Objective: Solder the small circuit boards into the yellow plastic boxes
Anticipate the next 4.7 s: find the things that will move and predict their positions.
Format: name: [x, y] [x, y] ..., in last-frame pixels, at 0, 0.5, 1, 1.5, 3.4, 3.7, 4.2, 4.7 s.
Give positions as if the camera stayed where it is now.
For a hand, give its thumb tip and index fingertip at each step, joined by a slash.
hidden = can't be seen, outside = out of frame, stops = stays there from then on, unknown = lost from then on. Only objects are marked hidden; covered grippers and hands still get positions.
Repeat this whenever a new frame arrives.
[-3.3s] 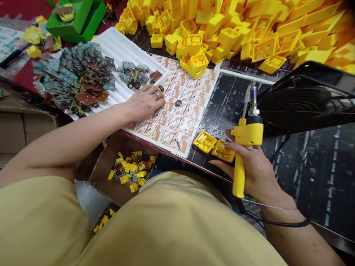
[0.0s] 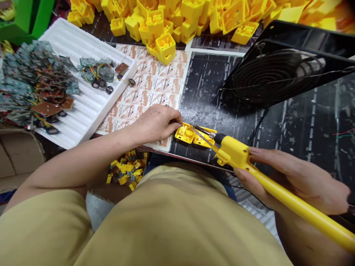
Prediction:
yellow soldering gun: hidden [226, 159] [242, 160] [232, 160] [246, 131] [227, 129] [221, 128] [224, 130]
yellow plastic box: [185, 134] [185, 134] [185, 134] [185, 134] [185, 136] [112, 172] hidden hidden
yellow plastic box: [205, 137] [205, 137] [205, 137] [205, 137] [205, 137] [201, 139] [196, 138] [196, 142]
small green circuit board: hidden hidden hidden hidden hidden hidden [97, 34] [155, 126]
left hand: [177, 125]/[179, 126] [181, 124]/[179, 126] [179, 123]/[176, 126] [181, 124]/[178, 126] [182, 147]/[192, 125] [124, 90]/[125, 87] [98, 6]/[88, 40] [152, 117]/[152, 118]

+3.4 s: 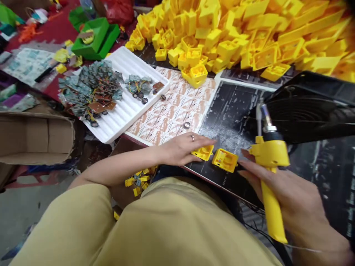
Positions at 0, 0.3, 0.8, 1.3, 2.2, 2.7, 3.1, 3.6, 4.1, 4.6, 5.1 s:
yellow soldering gun: [270, 161] [248, 155] [242, 153] [246, 155] [242, 153] [253, 173] [266, 196] [242, 190] [247, 190] [272, 191] [272, 184]
yellow plastic box: [203, 151] [131, 168] hidden hidden hidden hidden hidden hidden hidden hidden hidden
yellow plastic box: [225, 160] [218, 159] [213, 156] [213, 160] [210, 158] [206, 153] stops
small green circuit board: hidden hidden [154, 62] [176, 136] hidden hidden hidden hidden hidden hidden [186, 143]
left hand: [200, 161]/[212, 144] [159, 102]/[159, 99] [160, 45]/[145, 64] [175, 128]/[174, 129] [189, 142]/[189, 144] [195, 144]/[198, 146] [199, 144]/[198, 144] [200, 143]/[196, 144] [200, 142]/[196, 144] [201, 143]/[194, 144] [185, 119]/[183, 122]
right hand: [241, 174]/[240, 160] [219, 170]/[219, 156] [216, 165]/[217, 153] [216, 171]/[218, 156] [212, 169]/[216, 152] unknown

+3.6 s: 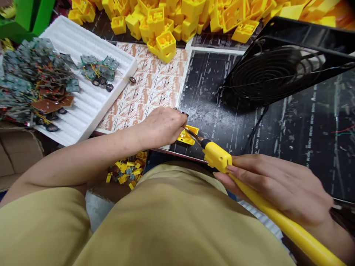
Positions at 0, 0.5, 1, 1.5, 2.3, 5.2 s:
yellow soldering gun: [224, 163] [229, 161] [250, 156] [250, 149] [242, 136] [261, 143]
yellow plastic box: [188, 135] [188, 135] [188, 135] [188, 135] [188, 135] [178, 140]
small green circuit board: hidden hidden hidden [166, 128] [160, 133] hidden
left hand: [180, 125]/[177, 127] [180, 124]/[177, 128] [181, 125]/[175, 128] [159, 102]/[158, 106] [164, 132]/[164, 128] [175, 151]/[186, 137]
right hand: [225, 174]/[232, 176] [227, 169]/[233, 173] [250, 170]/[249, 168] [249, 161]/[254, 139] [219, 147]/[220, 144] [255, 150]/[280, 136]

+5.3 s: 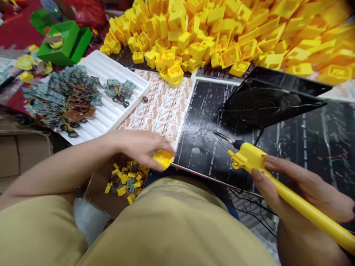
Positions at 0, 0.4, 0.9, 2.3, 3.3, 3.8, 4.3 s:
yellow soldering gun: [253, 162] [253, 155] [269, 150] [224, 138] [221, 137] [221, 136] [228, 136]
yellow plastic box: hidden hidden [182, 119] [179, 116] [179, 116] [165, 134] [181, 144]
yellow plastic box: hidden hidden hidden [179, 132] [187, 142] stops
yellow plastic box: hidden hidden [186, 140] [197, 152] [204, 147] [204, 147] [213, 147]
yellow plastic box: hidden hidden [202, 134] [213, 152] hidden hidden [218, 152]
left hand: [166, 168]/[178, 158] [183, 84]/[176, 63] [179, 144]/[191, 126] [172, 138]/[179, 130] [190, 149]/[193, 130] [170, 140]/[166, 122] [160, 117]/[158, 105]
right hand: [252, 167]/[271, 156] [252, 158]/[273, 144] [248, 167]/[256, 143] [202, 163]/[204, 143] [201, 156]/[202, 140] [202, 155]/[204, 139] [203, 155]/[207, 135]

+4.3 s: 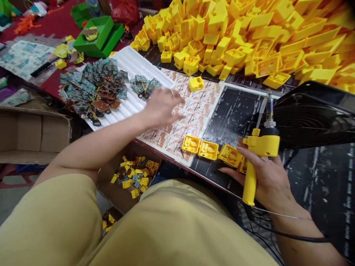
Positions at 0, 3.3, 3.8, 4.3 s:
yellow soldering gun: [261, 150] [259, 187] [257, 185] [255, 184]
yellow plastic box: [191, 144] [191, 144] [191, 144] [201, 150]
yellow plastic box: [244, 166] [265, 170] stops
left hand: [183, 118]/[183, 105] [194, 139]/[196, 136] [187, 148]/[184, 154] [193, 141]/[193, 142]
right hand: [224, 165]/[237, 145] [258, 201]/[262, 196] unknown

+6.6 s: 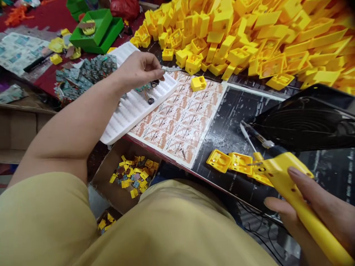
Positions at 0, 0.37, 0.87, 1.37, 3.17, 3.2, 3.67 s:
yellow soldering gun: [286, 176] [268, 154] [242, 146] [235, 150] [255, 202] [256, 202] [271, 204]
yellow plastic box: [219, 160] [219, 160] [218, 158] [212, 156] stops
small green circuit board: [143, 86] [199, 133] [197, 146] hidden [187, 157] [187, 157] hidden
left hand: [170, 76]/[161, 79] [194, 124]/[194, 126] [208, 131]/[198, 124] [191, 141]/[191, 141] [200, 152]/[198, 154] stops
right hand: [262, 183]/[288, 166] [227, 171]/[236, 157] [214, 166]/[220, 151] [214, 167]/[216, 155] [254, 213]/[266, 217] [255, 214]/[267, 218] [272, 218]/[281, 223]

